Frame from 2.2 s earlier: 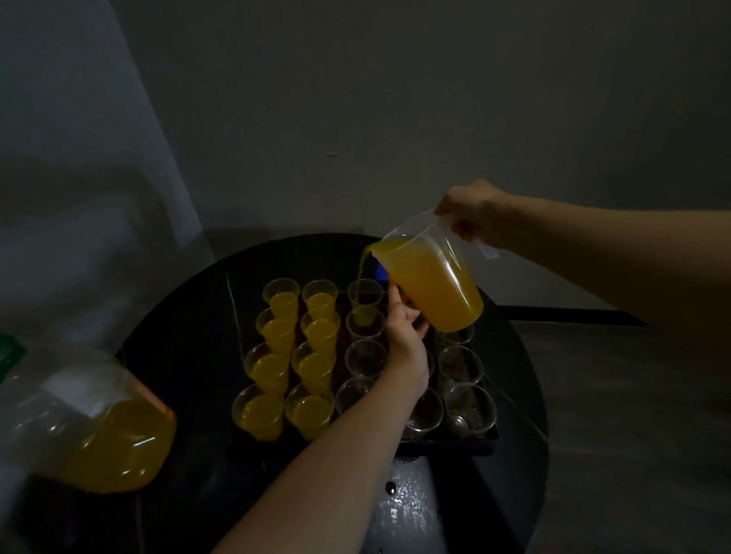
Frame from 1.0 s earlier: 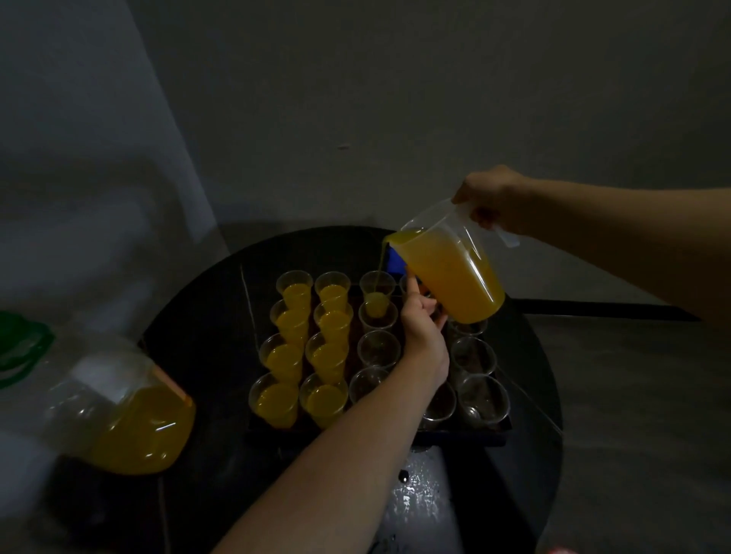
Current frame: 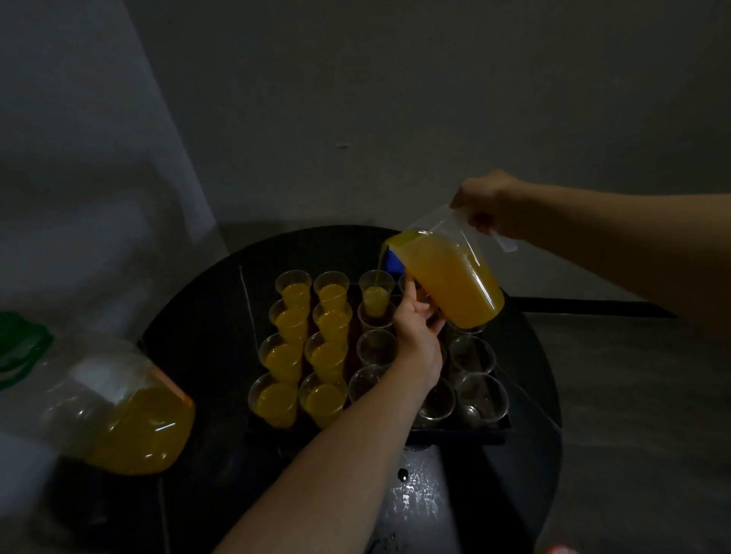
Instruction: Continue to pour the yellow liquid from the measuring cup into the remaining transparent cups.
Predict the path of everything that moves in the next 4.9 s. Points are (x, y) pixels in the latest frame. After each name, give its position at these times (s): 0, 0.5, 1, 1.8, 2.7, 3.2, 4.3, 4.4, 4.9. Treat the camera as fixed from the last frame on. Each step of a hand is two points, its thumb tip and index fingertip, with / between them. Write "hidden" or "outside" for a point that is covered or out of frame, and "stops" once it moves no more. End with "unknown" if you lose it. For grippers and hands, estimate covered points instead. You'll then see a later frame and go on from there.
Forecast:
clear plastic measuring jug: (448, 267) (450, 267) (448, 261) (444, 270) (444, 284) (449, 289) (455, 289) (455, 289) (459, 294)
left hand: (423, 305)/(410, 275) (424, 305)/(412, 277) (424, 300)/(410, 269) (421, 318)/(403, 283) (422, 333)/(402, 297) (430, 336)/(411, 297) (432, 338)/(415, 297) (432, 338)/(414, 298) (436, 343)/(418, 301)
right hand: (456, 205)/(460, 211) (460, 200)/(465, 210) (460, 196)/(465, 204) (462, 207)/(465, 216) (452, 215)/(459, 229) (454, 218)/(464, 230) (459, 220)/(466, 228) (460, 220)/(468, 230) (462, 222)/(470, 233)

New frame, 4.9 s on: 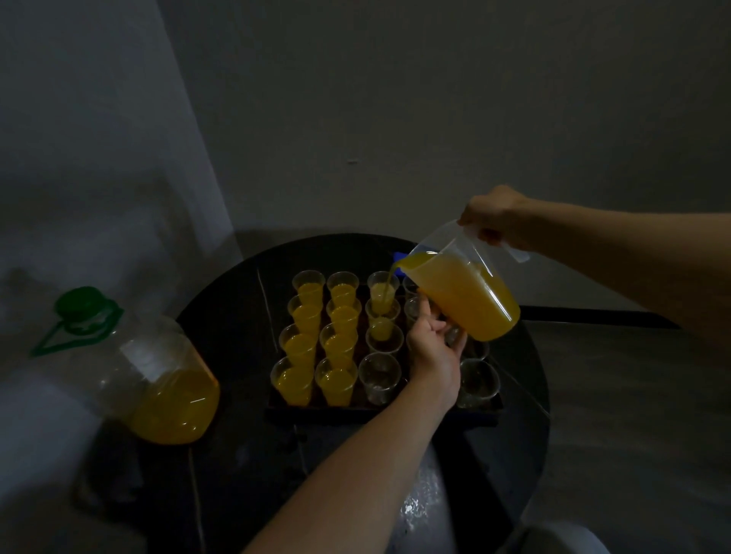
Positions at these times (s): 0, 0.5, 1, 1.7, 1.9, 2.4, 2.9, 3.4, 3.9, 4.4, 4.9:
clear plastic measuring jug: (460, 281) (461, 280) (459, 281) (461, 279) (460, 278) (456, 276) (462, 286) (472, 299) (474, 306) (472, 308) (471, 312)
left hand: (441, 321)/(425, 289) (441, 320)/(425, 288) (442, 320)/(424, 289) (443, 318)/(424, 289) (442, 317)/(424, 287) (437, 314)/(419, 286) (436, 324)/(419, 293) (449, 344)/(427, 306) (453, 350)/(433, 313) (444, 349)/(433, 319) (444, 351)/(432, 323)
right hand: (463, 221)/(470, 230) (462, 219)/(468, 228) (459, 219)/(464, 228) (461, 218)/(466, 226) (462, 215)/(466, 224) (465, 215)/(470, 224) (476, 220)/(483, 228) (483, 230)/(494, 241) (478, 234)/(483, 244) (473, 236)/(478, 247) (471, 240)/(474, 251)

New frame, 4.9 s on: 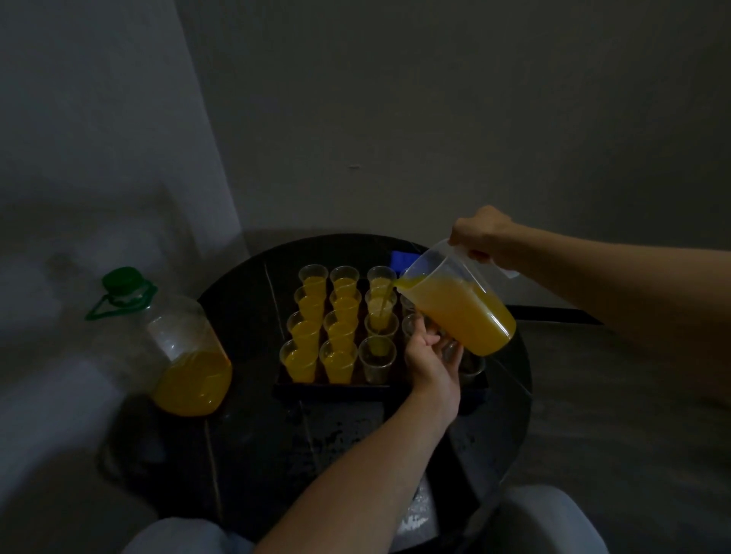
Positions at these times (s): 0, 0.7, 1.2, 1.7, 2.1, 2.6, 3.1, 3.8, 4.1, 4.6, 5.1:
clear plastic measuring jug: (455, 298) (456, 300) (456, 298) (458, 298) (459, 296) (459, 298) (454, 294) (444, 317) (446, 325) (453, 335) (452, 342)
left hand: (430, 331)/(421, 310) (429, 334)/(422, 308) (429, 333)/(423, 309) (431, 334)/(423, 310) (435, 336)/(426, 307) (433, 333)/(426, 307) (430, 329)/(418, 301) (412, 351)/(402, 322) (410, 353)/(420, 333) (415, 362)/(418, 339) (423, 379)/(412, 350)
right hand: (454, 235)/(457, 244) (454, 233)/(457, 245) (454, 234)/(458, 244) (455, 234)/(459, 244) (454, 230)/(459, 241) (453, 229)/(459, 241) (456, 228)/(463, 238) (447, 250)/(449, 264) (451, 254)/(454, 268) (449, 261)/(455, 277) (443, 270)/(450, 284)

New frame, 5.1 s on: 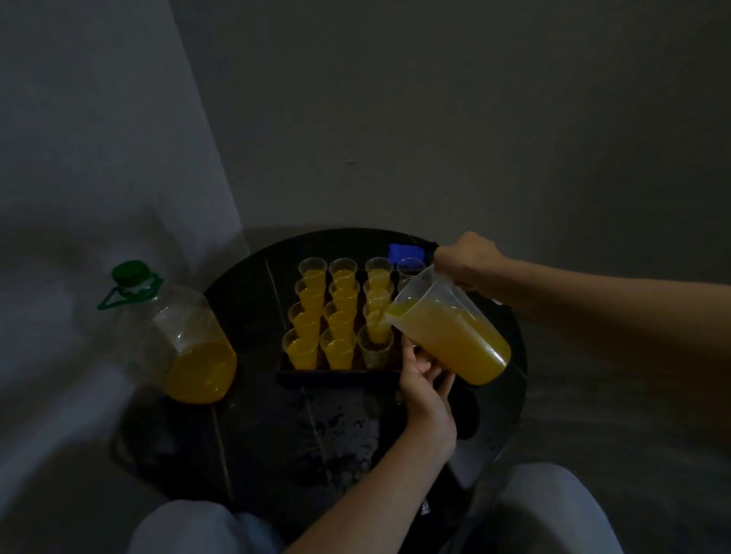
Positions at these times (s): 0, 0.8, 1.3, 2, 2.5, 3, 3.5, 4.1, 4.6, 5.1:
clear plastic measuring jug: (447, 324) (447, 332) (449, 335) (451, 336) (452, 336) (445, 333) (443, 300) (469, 264) (470, 259) (472, 250)
left hand: (419, 360)/(408, 334) (423, 371)/(410, 343) (421, 370)/(411, 344) (430, 375)/(414, 344) (430, 375)/(413, 343) (428, 373)/(409, 339) (430, 338)/(405, 302) (457, 298)/(436, 265) (455, 290)/(438, 262) (457, 278)/(440, 253)
right hand: (436, 255)/(442, 269) (434, 265)/(441, 277) (433, 266)/(441, 279) (433, 265)/(444, 280) (432, 265)/(443, 277) (432, 263)/(442, 277) (456, 239)/(457, 254) (486, 210)/(492, 225) (482, 207)/(485, 220) (476, 193)/(480, 207)

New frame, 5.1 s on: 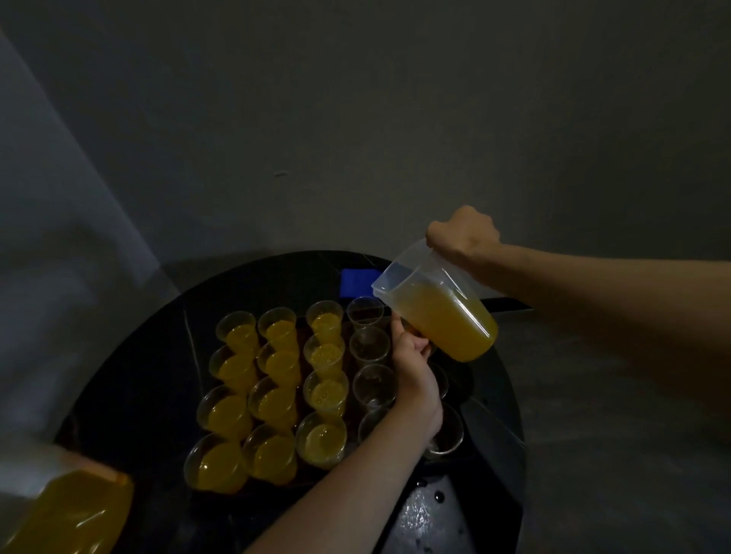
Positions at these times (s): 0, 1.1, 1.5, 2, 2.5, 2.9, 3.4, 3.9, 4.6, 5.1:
clear plastic measuring jug: (436, 303) (429, 314) (430, 315) (433, 315) (434, 318) (434, 316) (435, 316) (436, 317) (434, 314) (436, 322)
left hand: (422, 343)/(397, 305) (412, 349)/(392, 314) (410, 349)/(393, 316) (417, 348)/(400, 314) (416, 351)/(399, 316) (416, 351)/(399, 313) (418, 353)/(400, 315) (416, 353)/(399, 317) (414, 351)/(397, 316) (413, 363)/(394, 324)
right hand: (434, 227)/(441, 245) (409, 235)/(420, 252) (409, 237)/(420, 253) (411, 235)/(422, 252) (411, 236)/(422, 252) (412, 235)/(422, 249) (412, 237)/(422, 252) (412, 238)/(421, 253) (419, 235)/(427, 252) (436, 244)/(440, 264)

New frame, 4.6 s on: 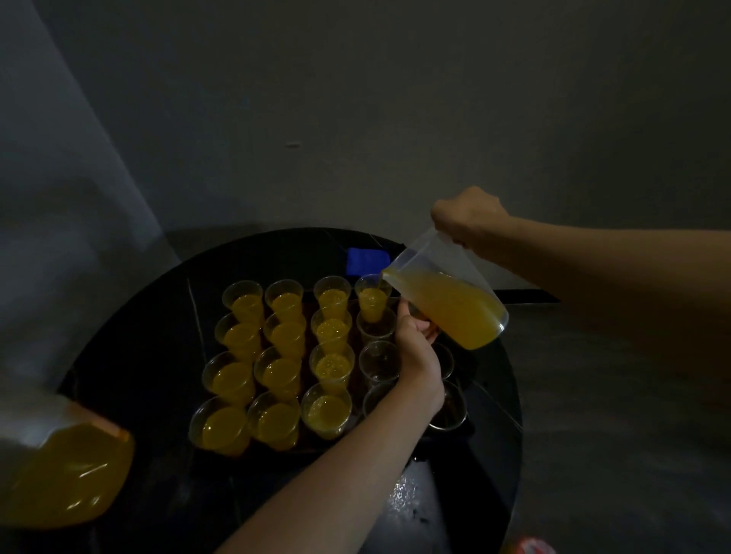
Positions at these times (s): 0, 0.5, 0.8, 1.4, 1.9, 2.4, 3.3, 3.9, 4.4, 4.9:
clear plastic measuring jug: (447, 290) (451, 296) (452, 308) (453, 322) (452, 327) (450, 331) (457, 334) stops
left hand: (424, 324)/(408, 290) (425, 335)/(406, 296) (420, 344)/(409, 310) (420, 360)/(412, 324) (415, 361)/(414, 331) (412, 364)/(412, 333) (412, 367)/(414, 339) (414, 371)/(414, 339) stops
right hand: (438, 208)/(445, 228) (457, 217)/(460, 237) (453, 227)/(459, 247) (443, 245)/(447, 258) (437, 249)/(438, 264) (432, 252)/(435, 266) (439, 254)/(444, 268) (436, 252)/(441, 268) stops

